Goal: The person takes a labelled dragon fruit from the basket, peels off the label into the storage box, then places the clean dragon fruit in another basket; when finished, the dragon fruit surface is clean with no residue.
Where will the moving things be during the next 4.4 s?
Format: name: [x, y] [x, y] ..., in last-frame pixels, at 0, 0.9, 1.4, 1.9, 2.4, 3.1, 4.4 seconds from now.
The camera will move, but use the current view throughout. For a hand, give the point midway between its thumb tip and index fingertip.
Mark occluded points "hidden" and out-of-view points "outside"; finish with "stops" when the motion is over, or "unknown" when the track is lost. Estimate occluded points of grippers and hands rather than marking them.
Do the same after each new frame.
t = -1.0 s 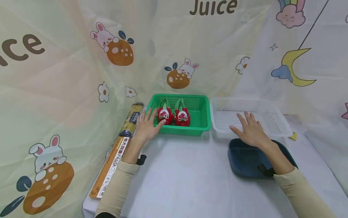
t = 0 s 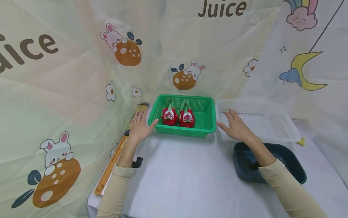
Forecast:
red dragon fruit: [187, 118] [187, 118] [187, 118] [187, 118] [187, 119] [188, 119] [193, 112]
round fruit label sticker: [188, 117] [188, 117] [188, 117] [188, 117] [188, 118] [189, 118] [196, 112]
left hand: [153, 114] [145, 115] [144, 118] [145, 121] [147, 121] stops
right hand: [223, 118] [202, 111] [199, 108] [194, 113] [196, 115] [196, 116] [203, 106]

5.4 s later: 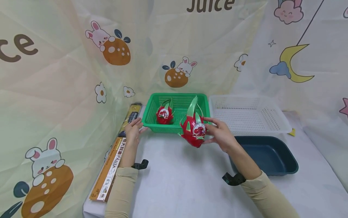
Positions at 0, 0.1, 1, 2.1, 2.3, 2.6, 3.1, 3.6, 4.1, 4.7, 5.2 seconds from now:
red dragon fruit: [194, 130] [195, 132] [197, 156] [199, 158] stops
round fruit label sticker: [200, 130] [201, 134] [203, 160] [203, 161] [203, 160] [201, 159] [201, 159] [201, 159] [202, 160] stops
left hand: [141, 121] [141, 121] [142, 121] [143, 121] [142, 122] [150, 123] [184, 134] [191, 137] [193, 139] [195, 139] [196, 141]
right hand: [205, 122] [206, 126] [209, 149] [212, 153] [213, 153] [216, 148] [212, 150] [204, 155] [207, 155] [207, 155] [209, 158]

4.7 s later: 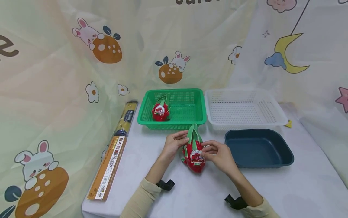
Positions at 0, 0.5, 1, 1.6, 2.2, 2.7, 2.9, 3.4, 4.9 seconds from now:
round fruit label sticker: [197, 157] [197, 159] [198, 157] [198, 156] [198, 155] [202, 148] [204, 145] [218, 142] [239, 149]
right hand: [202, 151] [204, 154] [208, 153] [208, 151] [202, 148] [208, 142] [213, 140] [226, 137] [247, 140]

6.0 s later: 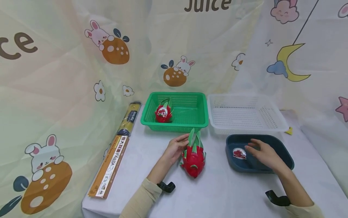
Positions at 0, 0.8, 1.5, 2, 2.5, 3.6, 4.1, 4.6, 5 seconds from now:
red dragon fruit: [194, 159] [193, 160] [194, 160] [195, 161] [202, 159] [229, 130] [232, 119] [235, 113] [231, 112]
left hand: [190, 139] [190, 138] [190, 139] [191, 138] [194, 136] [204, 131] [208, 129] [212, 128] [213, 126]
right hand: [250, 145] [213, 148] [204, 153] [206, 153] [213, 151] [242, 123] [244, 113] [244, 109] [240, 107]

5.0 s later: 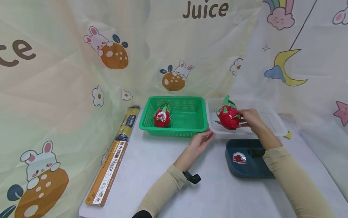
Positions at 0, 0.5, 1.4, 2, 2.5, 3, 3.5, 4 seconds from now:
red dragon fruit: [229, 117] [226, 119] [223, 121] stops
left hand: [212, 130] [213, 129] [212, 130] [212, 131] [203, 134] [182, 135] [160, 133] [143, 129]
right hand: [239, 111] [235, 112] [233, 117] [237, 111] [232, 102] [209, 106] [188, 111] [178, 115]

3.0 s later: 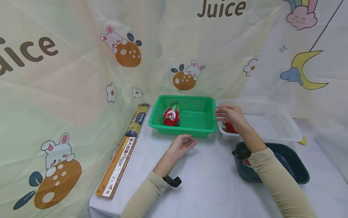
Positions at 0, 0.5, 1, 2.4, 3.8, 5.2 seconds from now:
red dragon fruit: [171, 117] [171, 117] [171, 117] [171, 117] [172, 115] [180, 116]
left hand: [191, 135] [169, 132] [152, 127] [151, 123] stops
right hand: [220, 106] [198, 111] [188, 114] [179, 114] [181, 114] [191, 111]

